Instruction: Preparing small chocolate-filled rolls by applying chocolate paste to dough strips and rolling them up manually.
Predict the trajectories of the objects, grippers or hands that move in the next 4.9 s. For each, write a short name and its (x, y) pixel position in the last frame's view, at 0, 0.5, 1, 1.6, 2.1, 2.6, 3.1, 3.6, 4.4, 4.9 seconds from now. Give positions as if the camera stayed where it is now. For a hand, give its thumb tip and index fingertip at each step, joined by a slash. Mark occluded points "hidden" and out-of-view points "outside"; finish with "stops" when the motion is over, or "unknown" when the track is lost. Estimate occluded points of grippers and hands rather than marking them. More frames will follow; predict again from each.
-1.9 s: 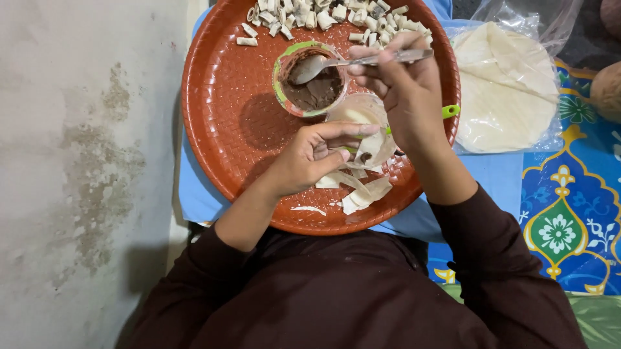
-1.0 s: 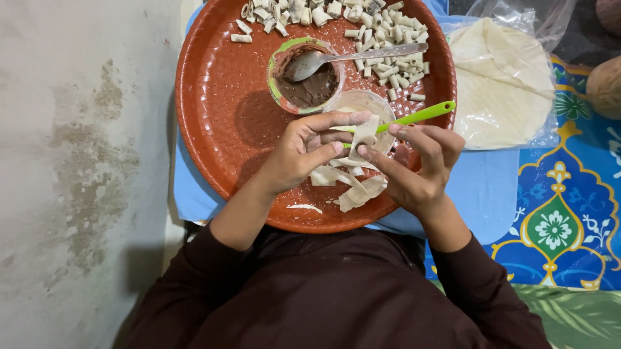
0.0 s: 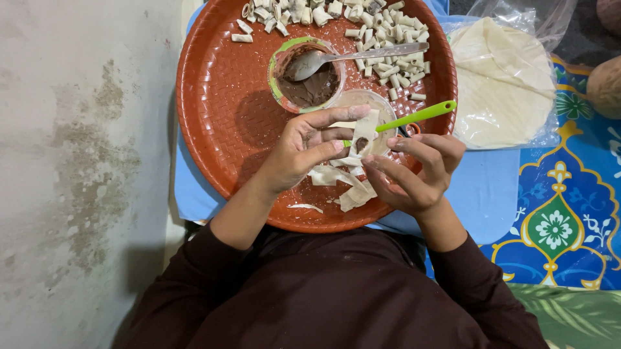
left hand: (343, 148)/(358, 111) (346, 150)/(364, 119) (360, 162)/(367, 124) (355, 150)/(362, 121) (355, 145)/(365, 122) (355, 148)/(368, 132) (358, 146)/(367, 129) (357, 147)/(367, 129) (354, 146)/(366, 133) (351, 147)/(353, 110)
right hand: (370, 153)/(369, 158) (368, 146)/(373, 147) (366, 145)/(376, 146) (362, 152)/(370, 155) (363, 148)/(384, 145) (365, 147)/(408, 126) (366, 151)/(397, 146) (364, 145)/(392, 138) (366, 141)/(395, 118) (365, 142)/(382, 133)

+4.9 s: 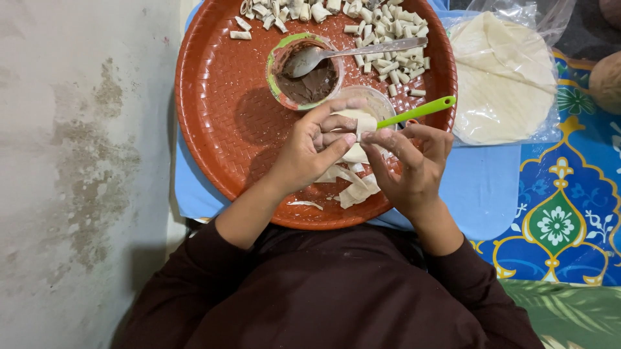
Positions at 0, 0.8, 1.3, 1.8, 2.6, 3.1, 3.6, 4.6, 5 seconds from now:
dough strip with chocolate filling: (366, 128) (364, 131) (363, 127) (364, 124) (364, 126) (365, 129) (346, 145) (324, 151) (325, 151)
left hand: (351, 143)/(354, 106) (355, 136)/(348, 86) (355, 137)/(363, 121) (357, 138)/(363, 120) (358, 140)/(365, 123) (358, 143)/(354, 110) (343, 153)/(342, 138) (319, 154)/(309, 135) (319, 153)/(309, 133)
right hand: (366, 138)/(383, 129) (362, 143)/(386, 131) (370, 140)/(416, 115) (360, 142)/(404, 103) (362, 140)/(410, 100) (369, 136)/(421, 98) (414, 127)/(502, 111) (440, 108)/(434, 105) (434, 103)/(428, 103)

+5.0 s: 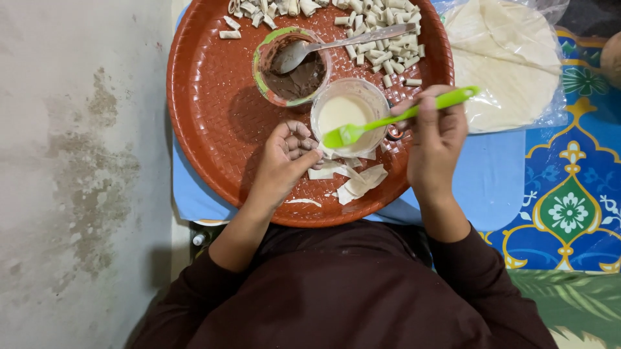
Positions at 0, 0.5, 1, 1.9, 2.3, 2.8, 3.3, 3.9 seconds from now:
green silicone pastry brush: (399, 117) (392, 119) (401, 117) (384, 125) (391, 112) stops
dough strip with chocolate filling: (324, 149) (324, 149) (324, 150) (326, 150) (331, 152) (353, 130) stops
left hand: (318, 152)/(307, 132) (318, 152)/(307, 133) (316, 153)/(305, 134) (318, 153)/(307, 135) (324, 155)/(317, 143) (347, 141)/(330, 126) (345, 138)/(334, 129) (350, 145)/(339, 131)
right hand: (430, 96)/(424, 96) (411, 97)/(405, 98) (431, 99)/(428, 97) (401, 109)/(397, 107) (408, 100)/(490, 77) (356, 134)/(401, 96) (350, 142)/(397, 99) (359, 138)/(394, 100)

